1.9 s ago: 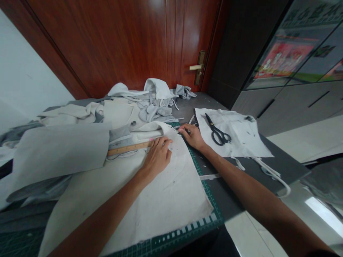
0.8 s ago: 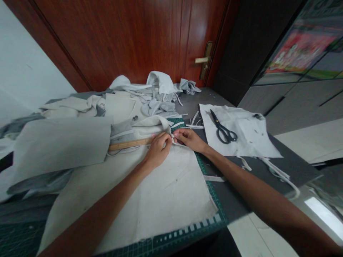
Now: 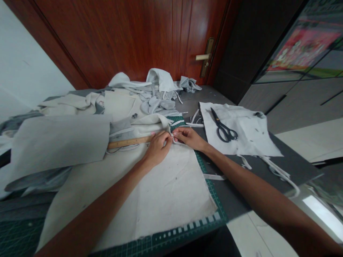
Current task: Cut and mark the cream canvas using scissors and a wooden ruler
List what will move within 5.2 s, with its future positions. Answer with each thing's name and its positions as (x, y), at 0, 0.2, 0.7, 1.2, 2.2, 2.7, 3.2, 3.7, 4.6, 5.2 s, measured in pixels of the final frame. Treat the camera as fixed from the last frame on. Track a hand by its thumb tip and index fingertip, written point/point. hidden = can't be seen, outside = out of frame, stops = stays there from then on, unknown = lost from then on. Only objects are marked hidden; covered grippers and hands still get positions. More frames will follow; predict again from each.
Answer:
left hand: (171, 137)/(171, 144) (171, 137)/(171, 144) (171, 140)/(172, 145) (170, 143)/(174, 143) (171, 141)/(172, 143) (168, 133)/(169, 137) (170, 134)/(171, 138) stops
right hand: (173, 134)/(175, 140) (173, 134)/(176, 140) (174, 131)/(176, 138) (179, 125)/(181, 128) (178, 124)/(180, 130) (176, 134)/(176, 134) stops

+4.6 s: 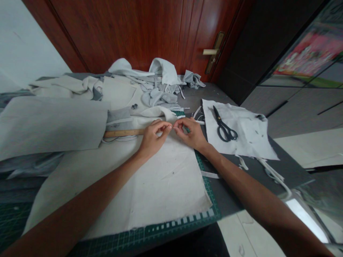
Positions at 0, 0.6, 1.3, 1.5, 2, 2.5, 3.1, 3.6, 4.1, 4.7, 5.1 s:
left hand: (171, 127)/(172, 130) (172, 128)/(173, 130) (171, 130)/(171, 132) (173, 128)/(173, 131) (173, 127)/(171, 131) (173, 128)/(172, 132) (172, 129)/(171, 133) (172, 130)/(172, 134) (173, 132)/(172, 136) (176, 134)/(173, 137) (171, 129)/(169, 133)
right hand: (174, 128)/(174, 128) (174, 130)/(174, 130) (174, 131)/(173, 131) (174, 131)/(175, 131) (175, 129)/(178, 130) (176, 129)/(177, 131) (176, 131)/(175, 130) (175, 131)/(175, 131) (175, 132)/(177, 133) (174, 134)/(177, 136) (180, 124)/(183, 131)

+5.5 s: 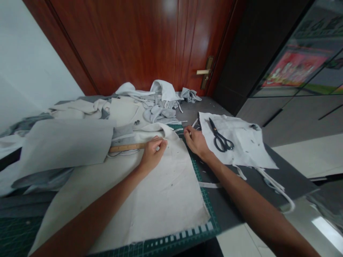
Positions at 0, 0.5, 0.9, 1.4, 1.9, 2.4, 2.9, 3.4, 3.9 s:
wooden ruler: (130, 147) (130, 147) (130, 147) (130, 147) (130, 147) (129, 154) (137, 155) (111, 179) (143, 201)
pink tailor's chalk: (166, 141) (148, 132) (158, 135) (158, 134) (153, 141) (162, 146) (166, 147) (163, 148) (169, 141)
left hand: (166, 141)/(161, 152) (160, 142)/(153, 133) (162, 141)/(161, 135) (165, 141)/(161, 132) (151, 145)/(154, 137) (159, 149)/(166, 144) (144, 155)/(146, 153) (123, 181)/(129, 173) (156, 205)/(172, 192)
right hand: (184, 131)/(185, 137) (167, 157)/(164, 159) (180, 138)/(182, 136) (171, 150)/(165, 146) (174, 151)/(168, 154) (171, 148)/(164, 145) (166, 148)/(161, 149) (163, 149)/(163, 148) (167, 143)/(166, 143)

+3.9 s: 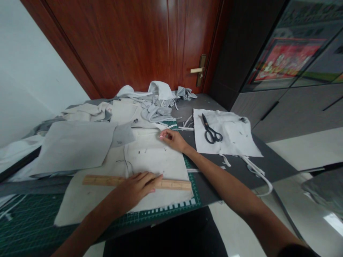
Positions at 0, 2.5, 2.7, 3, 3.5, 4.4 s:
wooden ruler: (137, 183) (136, 187) (136, 187) (137, 187) (140, 201) (140, 202)
pink tailor's chalk: (161, 136) (163, 180) (174, 172) (184, 179) (190, 186) (190, 186)
right hand: (160, 138)/(159, 138) (162, 180)/(161, 182) (173, 171)/(172, 173) (185, 181)/(182, 182) (190, 187)/(188, 187) (190, 186)/(188, 186)

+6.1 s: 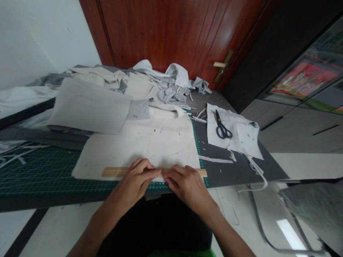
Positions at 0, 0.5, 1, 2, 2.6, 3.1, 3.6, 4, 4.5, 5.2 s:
pink tailor's chalk: (163, 176) (172, 176) (194, 177) (169, 171) (139, 180) (136, 177) (147, 178) (170, 178) (174, 179) (133, 179)
left hand: (153, 174)/(165, 171) (154, 174)/(167, 170) (154, 173)/(166, 169) (137, 175)/(153, 173) (118, 179)/(136, 172) (114, 177)/(136, 174) (113, 179)/(137, 173) (115, 179)/(137, 173) (119, 179)/(138, 174) (120, 178)/(137, 177)
right hand: (166, 179)/(162, 176) (172, 178)/(171, 179) (195, 178)/(191, 178) (169, 167)/(168, 170) (143, 180)/(138, 181) (138, 179)/(135, 178) (149, 178)/(148, 181) (173, 177)/(168, 180) (178, 178)/(174, 180) (135, 179)/(132, 177)

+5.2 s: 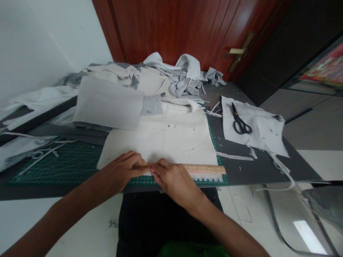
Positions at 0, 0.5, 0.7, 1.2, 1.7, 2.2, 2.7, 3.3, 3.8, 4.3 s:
wooden ruler: (174, 168) (173, 168) (173, 168) (174, 167) (172, 166) (159, 147) (146, 151) (119, 149) (157, 140) hidden
pink tailor's chalk: (152, 172) (180, 172) (197, 172) (212, 151) (189, 130) (189, 130) (189, 130) (185, 127) (188, 129) (189, 130)
left hand: (139, 171)/(154, 170) (140, 171)/(155, 167) (140, 170)/(155, 166) (135, 170)/(153, 165) (138, 168)/(149, 162) (132, 165)/(134, 156) (105, 165)/(113, 160) (78, 168)/(84, 170) (140, 163)/(140, 174) unknown
right hand: (153, 172)/(149, 170) (182, 173)/(179, 174) (200, 173)/(195, 174) (211, 152)/(209, 153) (207, 149)/(204, 140) (212, 163)/(209, 154) (216, 162)/(211, 158) (184, 127)/(182, 128) (185, 130)/(184, 132) (186, 130)/(185, 132)

